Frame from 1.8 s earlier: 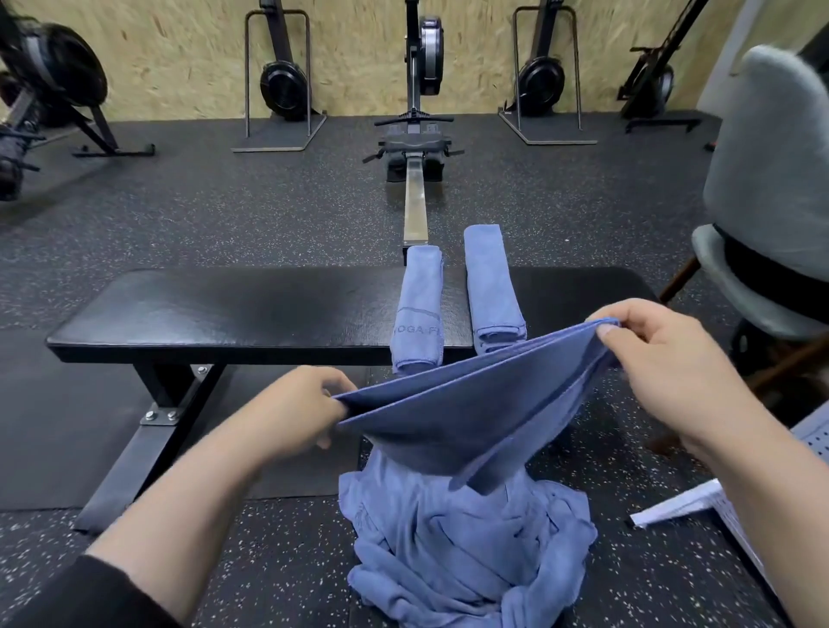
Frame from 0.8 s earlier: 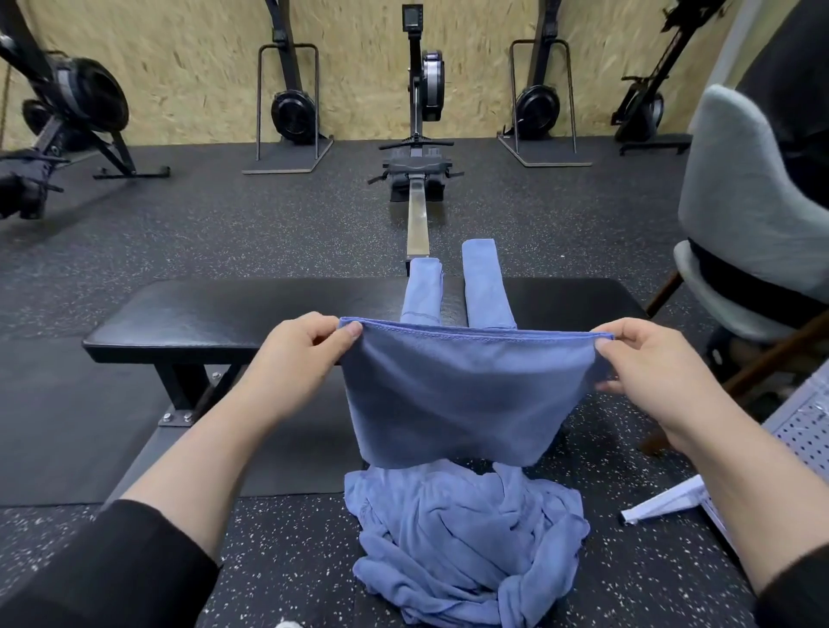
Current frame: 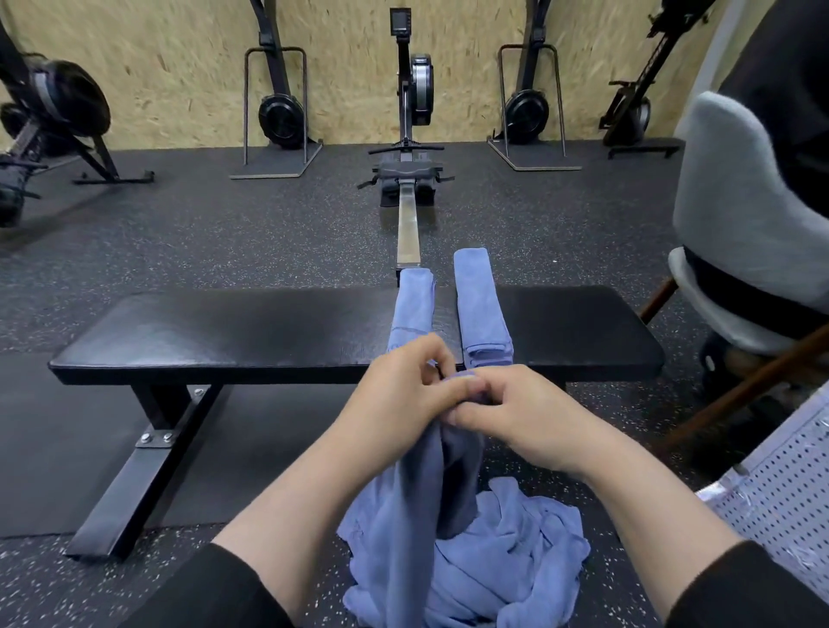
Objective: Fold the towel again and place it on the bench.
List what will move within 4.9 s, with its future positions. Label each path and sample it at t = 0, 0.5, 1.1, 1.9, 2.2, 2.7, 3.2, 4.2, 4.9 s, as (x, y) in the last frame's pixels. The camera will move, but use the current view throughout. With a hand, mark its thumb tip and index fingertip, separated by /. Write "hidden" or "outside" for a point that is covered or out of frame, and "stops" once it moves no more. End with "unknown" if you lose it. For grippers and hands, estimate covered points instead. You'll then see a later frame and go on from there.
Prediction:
blue towel with printed logo: (430, 486) (457, 448) (440, 428) (445, 451) (454, 442) (465, 405) (464, 431) (428, 431) (441, 428)
left hand: (480, 377)/(448, 384) (402, 444)/(365, 451) (316, 390)/(325, 394) (376, 358)/(369, 383) (443, 372)/(448, 388) (461, 386)/(487, 383) (438, 411)/(438, 406) (389, 374)/(398, 347) (438, 353)/(422, 376)
right hand: (442, 414)/(447, 416) (527, 338)/(519, 350) (578, 358)/(564, 377) (533, 374)/(523, 390) (472, 381)/(468, 405) (476, 364)/(461, 370) (480, 387)/(464, 395) (470, 378)/(471, 369) (444, 365)/(448, 364)

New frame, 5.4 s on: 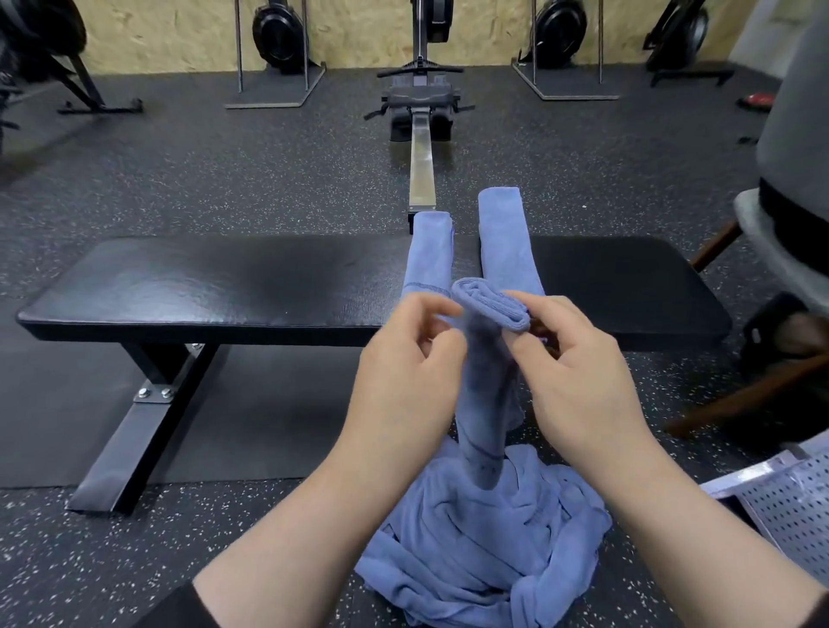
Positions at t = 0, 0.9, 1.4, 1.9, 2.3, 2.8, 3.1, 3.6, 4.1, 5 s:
blue towel with printed logo: (486, 382) (433, 358) (416, 357) (418, 365) (429, 292) (429, 284) (426, 276) (426, 264) stops
left hand: (459, 328)/(474, 310) (386, 233)/(382, 217) (383, 242)/(385, 241) (400, 258)/(404, 255) (429, 205)/(429, 203) (423, 258)/(413, 242) (420, 291)/(417, 282) (444, 447)/(427, 457) (460, 486)/(448, 491) (469, 443)/(462, 457)
right hand: (505, 328)/(488, 299) (430, 402)/(438, 393) (438, 457)/(434, 449) (452, 445)/(448, 439) (456, 348)/(446, 344) (428, 329)/(447, 297) (445, 326)/(443, 317) (532, 494)/(530, 503) (504, 516)/(511, 495) (514, 414)/(494, 423)

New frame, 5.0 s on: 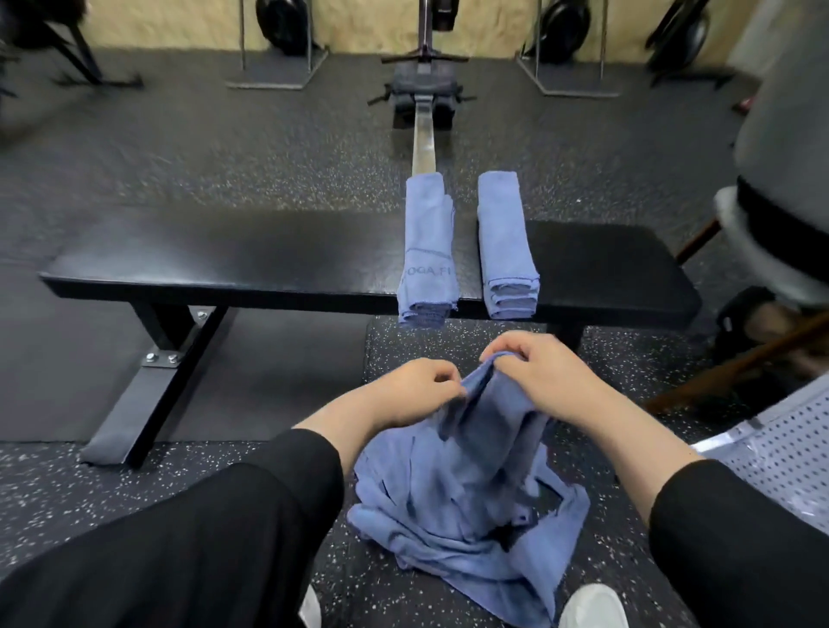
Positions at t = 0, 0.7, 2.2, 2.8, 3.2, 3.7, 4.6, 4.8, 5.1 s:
blue towel with stitched edge: (492, 434) (476, 379) (474, 369) (483, 374) (469, 357) (459, 341) (457, 322) (457, 365) (440, 391)
left hand: (463, 388)/(457, 400) (423, 267)/(426, 285) (466, 284)/(444, 307) (487, 312)/(490, 295) (429, 261)/(416, 290) (437, 278)/(438, 254) (421, 269)/(409, 279) (397, 292)/(370, 315) (411, 272)/(389, 306)
right hand: (503, 364)/(485, 369) (487, 298)/(488, 322) (482, 311)/(487, 322) (489, 315)/(472, 316) (486, 307)/(499, 326) (495, 308)/(489, 312) (525, 274)/(541, 305) (521, 289)/(519, 316) (504, 320)/(490, 343)

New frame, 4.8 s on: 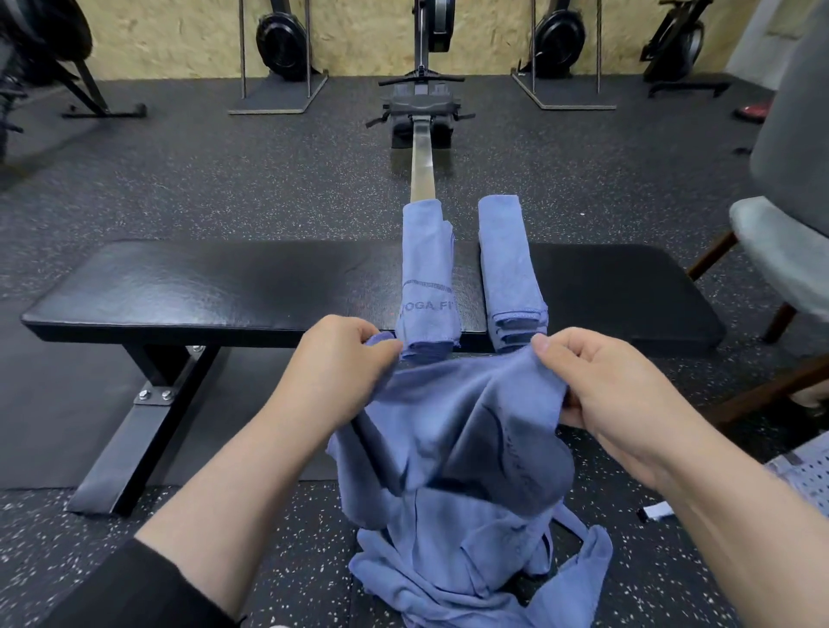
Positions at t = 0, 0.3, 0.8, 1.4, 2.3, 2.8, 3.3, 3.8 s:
blue towel with stitched edge: (460, 427) (441, 458) (480, 440) (490, 482) (474, 430) (489, 410) (465, 438) (461, 478)
left hand: (391, 341)/(360, 370) (405, 320)/(381, 359) (508, 380)/(518, 388) (485, 408)/(494, 419) (342, 374)/(365, 356) (323, 342)/(338, 356) (394, 307)/(389, 338) (494, 353)/(471, 363)
right hand: (530, 337)/(529, 369) (513, 370)/(497, 395) (505, 353)/(483, 372) (540, 362)/(510, 373) (638, 341)/(613, 338) (660, 349)/(631, 352) (626, 387)/(605, 389) (462, 408)/(479, 414)

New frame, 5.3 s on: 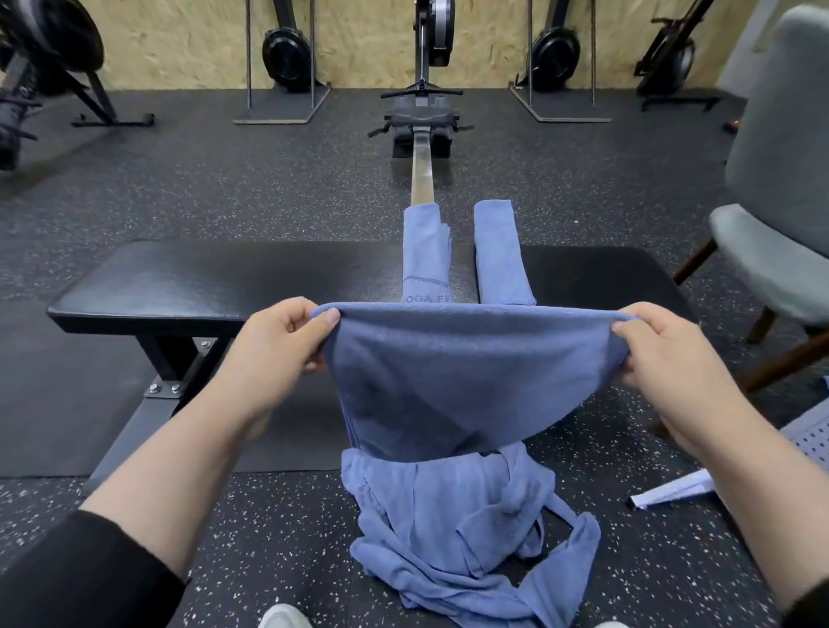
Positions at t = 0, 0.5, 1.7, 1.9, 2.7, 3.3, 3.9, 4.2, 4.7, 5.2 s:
blue towel with stitched edge: (464, 375) (469, 404) (471, 401) (469, 415) (475, 397) (473, 392) (466, 369) (470, 361) (442, 367) (438, 358)
left hand: (334, 313)/(327, 339) (445, 319)/(448, 330) (446, 382)/(443, 375) (433, 374)/(403, 386) (421, 334)/(425, 312) (459, 338)/(425, 360) (439, 299)/(461, 331) (472, 329)/(448, 277) (436, 269)/(431, 274) (409, 259)/(416, 260)
right hand: (622, 328)/(599, 336) (516, 341)/(496, 359) (496, 357)/(483, 366) (514, 361)/(515, 378) (544, 325)/(529, 341) (493, 332)/(507, 333) (458, 346)/(464, 319) (488, 319)/(477, 301) (430, 376)/(432, 362) (442, 362)/(439, 370)

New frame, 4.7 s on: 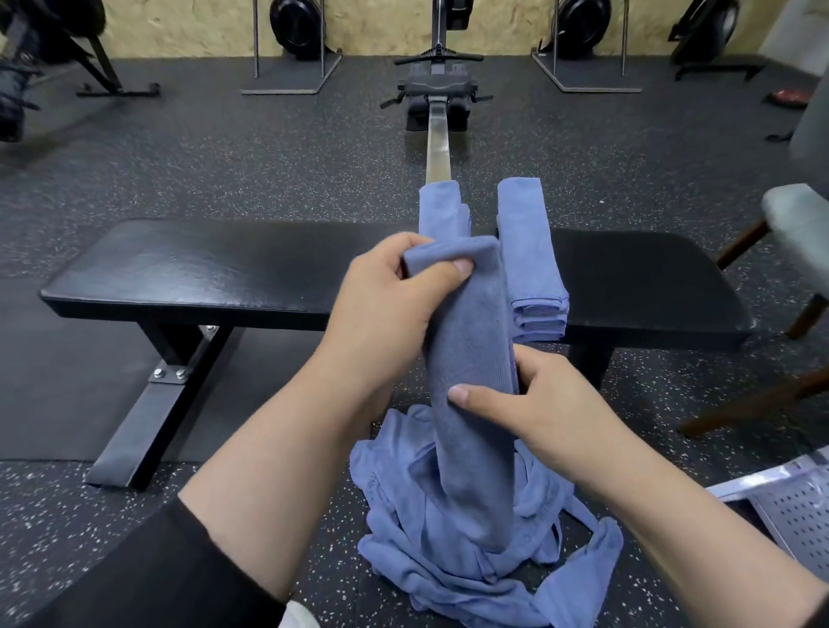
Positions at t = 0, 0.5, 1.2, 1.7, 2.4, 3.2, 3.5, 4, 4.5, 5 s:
blue towel with stitched edge: (470, 382) (464, 370) (436, 343) (431, 328) (425, 288) (482, 284) (544, 255) (553, 232) (543, 241) (549, 233)
left hand: (467, 265)/(460, 270) (433, 249)/(440, 250) (371, 227)/(377, 229) (341, 220)/(347, 226) (369, 186)/(377, 194) (466, 118)/(470, 135) (527, 127)/(521, 142) (545, 157)/(539, 162) (526, 210)/(524, 202) (529, 282)/(532, 274)
right hand: (454, 391)/(456, 372) (469, 375)/(465, 383) (504, 402)/(503, 420) (549, 370)/(544, 365) (541, 397)/(546, 345) (503, 341)/(494, 338) (569, 315)/(563, 297) (572, 274)/(580, 258) (545, 268)/(566, 245) (587, 255)/(574, 265)

